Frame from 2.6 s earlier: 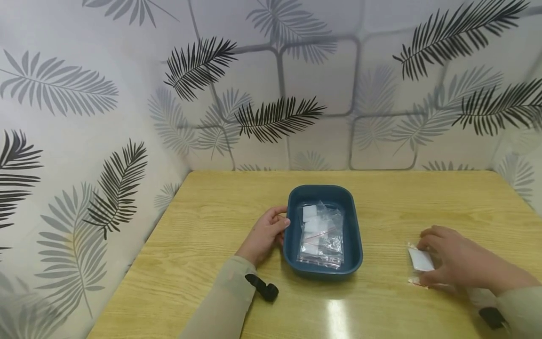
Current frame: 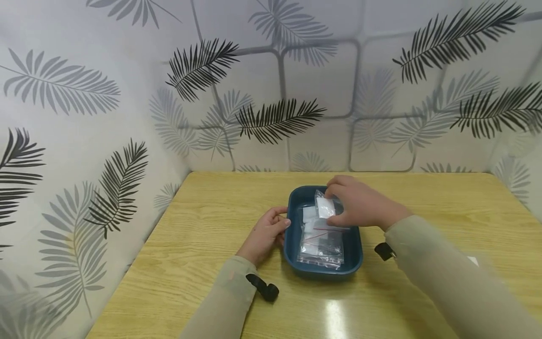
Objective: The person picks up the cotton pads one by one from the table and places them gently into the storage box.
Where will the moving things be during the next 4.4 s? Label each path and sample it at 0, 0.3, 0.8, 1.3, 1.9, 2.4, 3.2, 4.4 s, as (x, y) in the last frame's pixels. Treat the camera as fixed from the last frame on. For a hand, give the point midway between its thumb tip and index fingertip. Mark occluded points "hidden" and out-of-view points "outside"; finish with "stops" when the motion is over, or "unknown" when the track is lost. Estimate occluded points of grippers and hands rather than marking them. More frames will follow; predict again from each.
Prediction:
white cotton pad in clear bag: (326, 208) (322, 230) stops
right hand: (324, 207) (322, 205) (329, 207) (347, 215) (382, 229) (428, 244) (451, 262) (441, 257)

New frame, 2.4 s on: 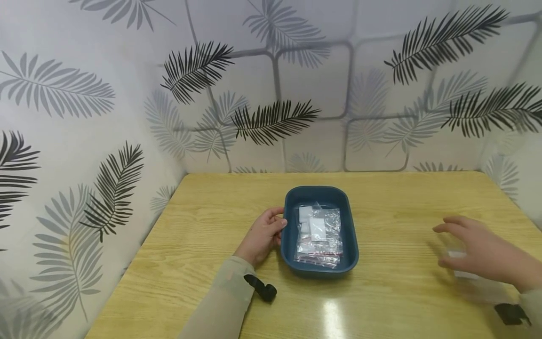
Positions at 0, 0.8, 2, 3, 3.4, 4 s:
white cotton pad in clear bag: (462, 266) (460, 264) (453, 259) (367, 214) (335, 202) (321, 204)
right hand: (422, 241) (443, 259) (434, 254) (363, 210) (329, 200) (313, 197)

